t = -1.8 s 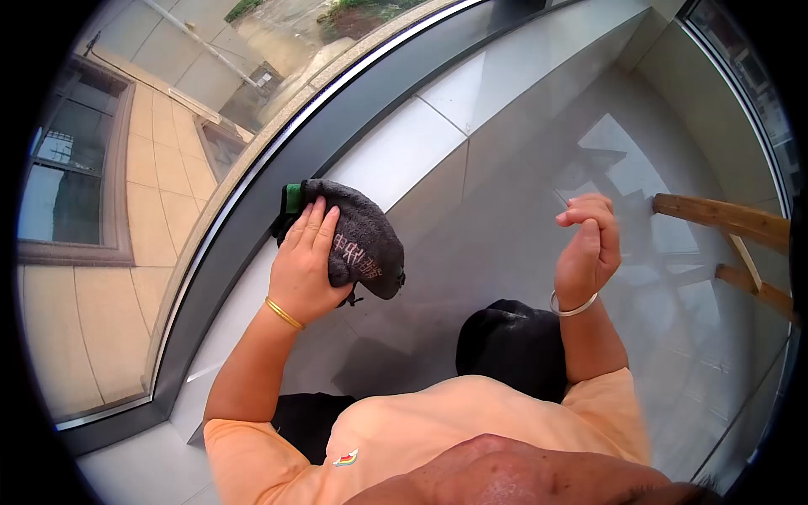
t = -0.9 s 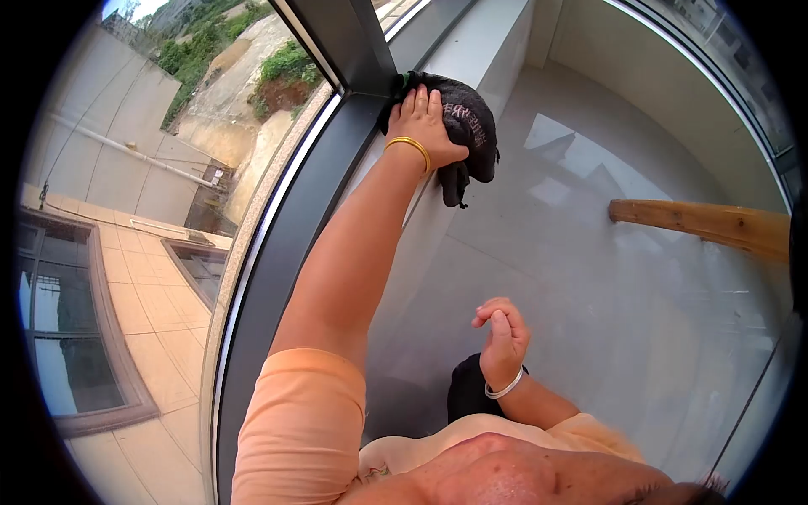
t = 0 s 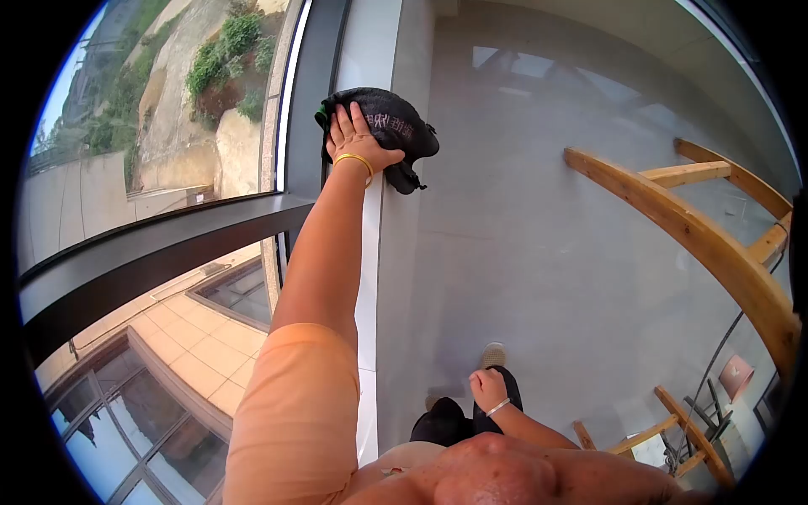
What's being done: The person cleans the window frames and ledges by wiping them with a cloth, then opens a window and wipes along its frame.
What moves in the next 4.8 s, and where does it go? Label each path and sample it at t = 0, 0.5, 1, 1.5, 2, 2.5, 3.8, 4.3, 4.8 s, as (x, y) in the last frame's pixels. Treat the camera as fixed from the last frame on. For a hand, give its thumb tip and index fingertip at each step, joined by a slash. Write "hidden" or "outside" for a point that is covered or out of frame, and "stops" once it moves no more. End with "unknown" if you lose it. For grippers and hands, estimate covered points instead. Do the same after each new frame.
black cloth with green trim: (389, 129) (387, 107) (392, 57) (404, 56) (441, 152) (420, 270) (258, 490) (310, 400) (247, 494)
left hand: (398, 155)/(349, 103) (400, 126)/(349, 74) (421, 67)/(351, 39) (408, 51)/(368, 29) (411, 144)/(420, 123) (412, 270)/(386, 256) (392, 355)/(360, 358) stops
right hand: (472, 377)/(473, 380) (489, 371)/(486, 373) (442, 282)/(439, 287) (480, 236)/(473, 239) (510, 208)/(513, 192) (415, 273)/(400, 239) (241, 495)/(223, 502) (323, 399)/(295, 409) (267, 478)/outside

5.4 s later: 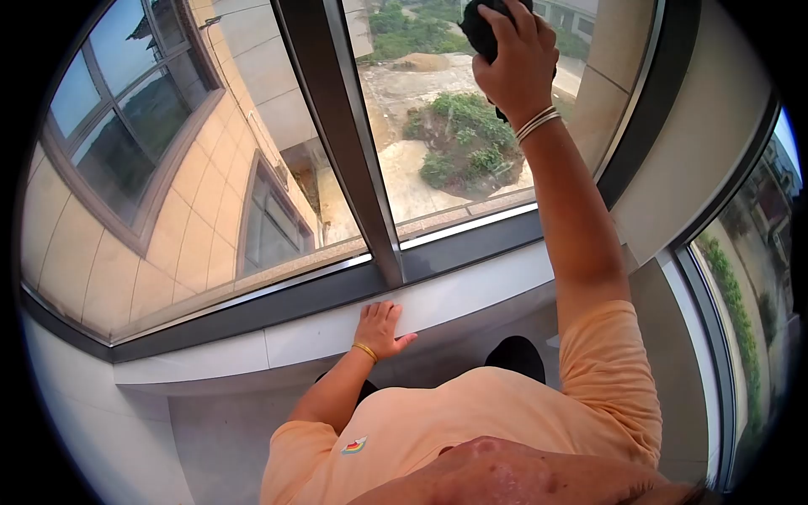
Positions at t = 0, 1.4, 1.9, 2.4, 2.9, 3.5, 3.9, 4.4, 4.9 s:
black cloth with green trim: (490, 30) (535, 8) (420, 108) outside outside outside outside (635, 11) (634, 47)
left hand: (413, 337)/(399, 308) (413, 337)/(399, 309) (413, 339)/(399, 310) (416, 339)/(402, 309) (417, 339)/(403, 309) (464, 328)/(466, 298) (464, 321)/(471, 294) stops
right hand: (485, 48)/(479, 10) outside (420, 130)/(399, 130) unknown

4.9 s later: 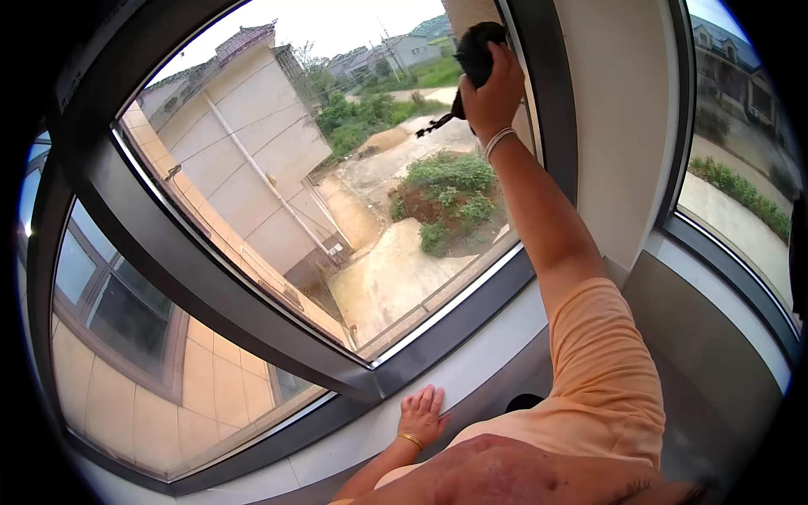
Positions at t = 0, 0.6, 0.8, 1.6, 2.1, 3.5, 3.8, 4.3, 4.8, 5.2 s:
black cloth with green trim: (477, 63) (409, 206) (533, 161) (483, 246) (531, 229) (363, 382) (400, 397) (407, 399) (402, 374) (494, 300)
right hand: (462, 72)/(488, 44) (412, 222)/(404, 213) (522, 159)/(547, 148) (472, 254)/(497, 236) (527, 224)/(548, 220) (364, 381)/(352, 362) (382, 384)/(380, 375) (404, 394)/(394, 397) (383, 394)/(378, 389) (481, 306)/(481, 291)

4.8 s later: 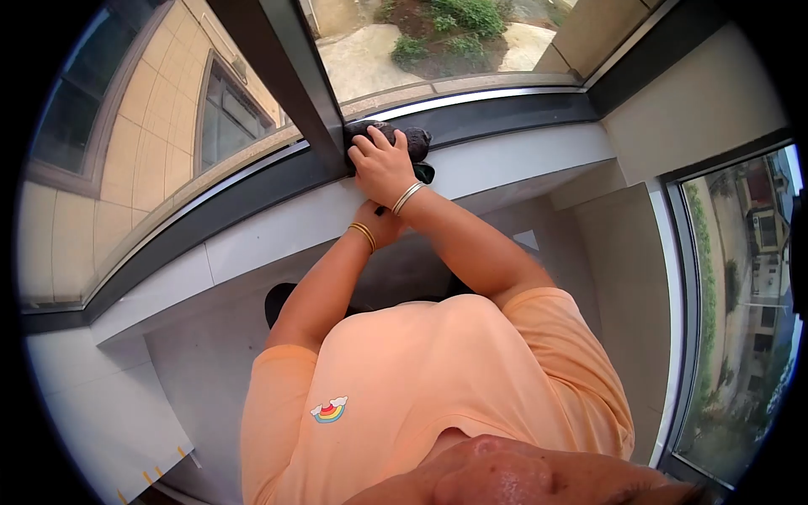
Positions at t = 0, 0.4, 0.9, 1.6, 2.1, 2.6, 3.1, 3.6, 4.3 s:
black cloth with green trim: (394, 145) (522, 117) (590, 122) (588, 122) (647, 80) (587, 125) (595, 137) (567, 160) (587, 125)
left hand: (407, 219)/(414, 200) (415, 216)/(431, 189) unknown
right hand: (360, 164)/(356, 155) (505, 115)/(514, 101) (577, 100)/(587, 94) (578, 100)/(587, 96) (628, 72)/(633, 62) (588, 110)/(586, 95) (598, 121)/(609, 112) (564, 145)/(563, 128) (582, 107)/(589, 91)

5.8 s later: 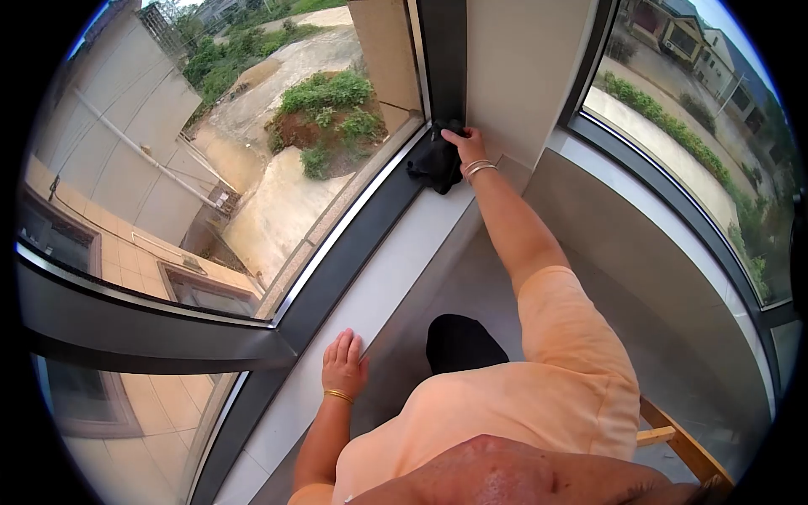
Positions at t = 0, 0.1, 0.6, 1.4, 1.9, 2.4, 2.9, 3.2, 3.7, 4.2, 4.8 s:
black cloth with green trim: (437, 159) (436, 159) (437, 168) (422, 202) (421, 203) (422, 202) (420, 202) (419, 202) (416, 190) (430, 185) (436, 161)
left hand: (364, 359)/(359, 338) (365, 358)/(358, 337) (367, 358)/(361, 337) (362, 364)/(359, 334) (362, 364)/(360, 334) (360, 363)/(360, 333) (383, 345)/(385, 312) (420, 276)/(428, 241) stops
right hand: (443, 131)/(458, 127) (444, 132)/(461, 128) (458, 137)/(452, 139) (438, 170)/(440, 172) (438, 167)/(439, 172) (438, 165)/(439, 173) (436, 164)/(439, 172) (436, 165)/(439, 171) (433, 159)/(430, 157) (476, 178)/(473, 176) (453, 142)/(457, 140)

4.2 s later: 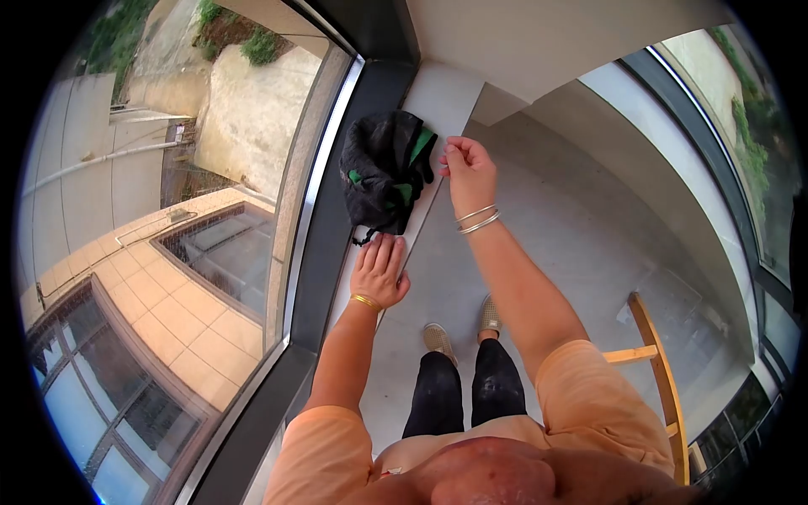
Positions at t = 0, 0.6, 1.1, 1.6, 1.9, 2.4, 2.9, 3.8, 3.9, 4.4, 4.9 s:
black cloth with green trim: (385, 172) (384, 163) (388, 138) (389, 131) (392, 129) (391, 119) (378, 101) (350, 109) (336, 112) (298, 87) hidden
right hand: (450, 145)/(446, 138) (404, 114)/(411, 104) (408, 67)/(423, 65) (418, 60)/(426, 61) (423, 56)/(422, 56) (424, 47)/(420, 49) (413, 21)/(412, 22) (406, 2)/(400, 9) outside outside unknown

